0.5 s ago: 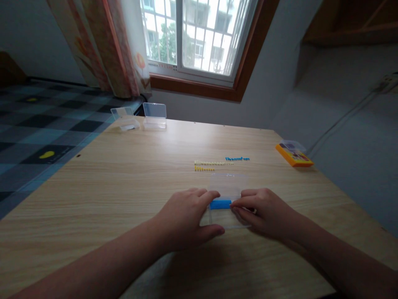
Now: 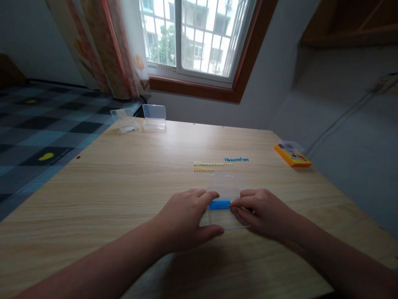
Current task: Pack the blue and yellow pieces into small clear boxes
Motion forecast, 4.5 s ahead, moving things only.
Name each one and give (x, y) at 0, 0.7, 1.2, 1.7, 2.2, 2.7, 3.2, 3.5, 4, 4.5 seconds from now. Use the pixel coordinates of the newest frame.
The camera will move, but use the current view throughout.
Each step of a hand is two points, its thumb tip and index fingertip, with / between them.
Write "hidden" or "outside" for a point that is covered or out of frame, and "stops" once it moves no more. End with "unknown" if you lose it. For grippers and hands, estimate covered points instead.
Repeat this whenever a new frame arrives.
small blue piece: (225, 159) (225, 159) (226, 158) (225, 159) (248, 201) (234, 216) (235, 216) (235, 215) (231, 206) (231, 206)
right hand: (236, 210)/(232, 217) (237, 154)/(235, 153) (227, 160)/(225, 157) (226, 159)/(223, 158) (251, 201)/(244, 203) (240, 217)/(233, 222) (245, 221)/(236, 226) (248, 220)/(235, 224) (243, 214)/(230, 214) (244, 213)/(238, 218)

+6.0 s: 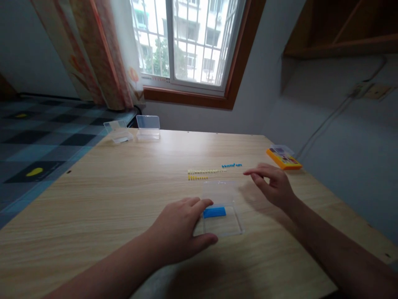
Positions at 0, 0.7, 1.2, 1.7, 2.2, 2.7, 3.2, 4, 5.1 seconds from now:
small blue piece: (223, 167) (223, 167) (222, 166) (222, 166) (223, 164) (270, 163) (227, 226) (228, 228) (228, 209)
right hand: (252, 175)/(243, 177) (226, 162)/(224, 162) (223, 166)/(221, 164) (223, 166)/(221, 166) (223, 165)/(222, 164) (271, 164)/(268, 165) (233, 227)/(229, 232) (239, 226)/(230, 235) (235, 213)/(231, 220)

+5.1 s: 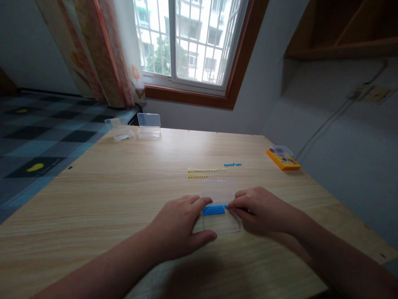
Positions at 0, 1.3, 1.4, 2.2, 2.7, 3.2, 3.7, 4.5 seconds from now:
small blue piece: (225, 165) (225, 165) (225, 165) (236, 174) (243, 183) (235, 219) (231, 227) (231, 226)
right hand: (234, 211)/(230, 218) (235, 170)/(228, 161) (235, 170)/(227, 162) (237, 172)/(235, 171) (244, 183)/(242, 186) (239, 218)/(238, 223) (242, 223)/(238, 232) (241, 232)/(248, 237)

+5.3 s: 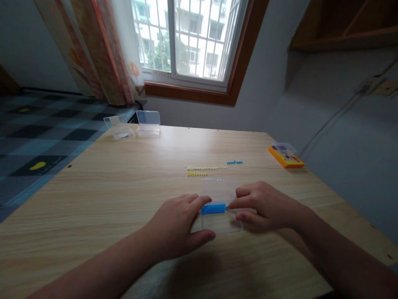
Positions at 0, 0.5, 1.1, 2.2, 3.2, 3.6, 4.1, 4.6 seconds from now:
small blue piece: hidden hidden hidden hidden (239, 178) (248, 187) (227, 214) (228, 215)
right hand: (236, 217)/(230, 215) (235, 219)/(230, 216) (233, 223)/(229, 216) (236, 170)/(231, 159) (239, 180)/(237, 181) (251, 187)/(247, 190) (234, 213)/(230, 220) (234, 212)/(232, 220)

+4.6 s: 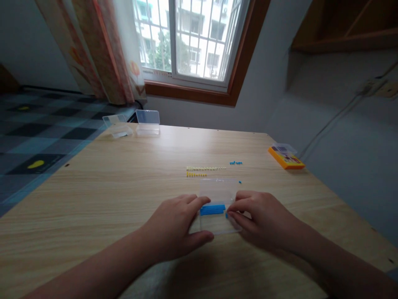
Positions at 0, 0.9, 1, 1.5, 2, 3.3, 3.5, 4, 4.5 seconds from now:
small blue piece: (240, 183) (240, 183) (240, 183) (240, 183) (240, 182) (226, 223) (228, 222) (227, 212) (225, 210)
right hand: (232, 214)/(230, 221) (232, 214)/(235, 226) (232, 214)/(234, 225) (247, 181)/(242, 184) (242, 183)/(239, 184) (239, 229)/(234, 234) (239, 224)/(239, 232) (235, 214)/(233, 220) (235, 215)/(238, 222)

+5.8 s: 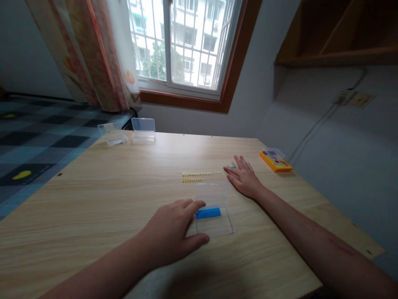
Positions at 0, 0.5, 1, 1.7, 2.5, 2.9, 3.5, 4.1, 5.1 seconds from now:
small blue piece: (226, 169) (233, 179) (227, 215) (223, 222) (225, 216) (221, 210) stops
small blue piece: hidden hidden (226, 168) (226, 168) (226, 168) (226, 168) (226, 168) (226, 168) (231, 179)
right hand: (229, 176)/(225, 169) (234, 179)/(231, 180) (232, 215)/(228, 221) (233, 218)/(226, 222) (230, 218)/(235, 228) (227, 213)/(224, 221) (228, 213)/(227, 223) (239, 171)/(233, 167) (232, 180)/(230, 179)

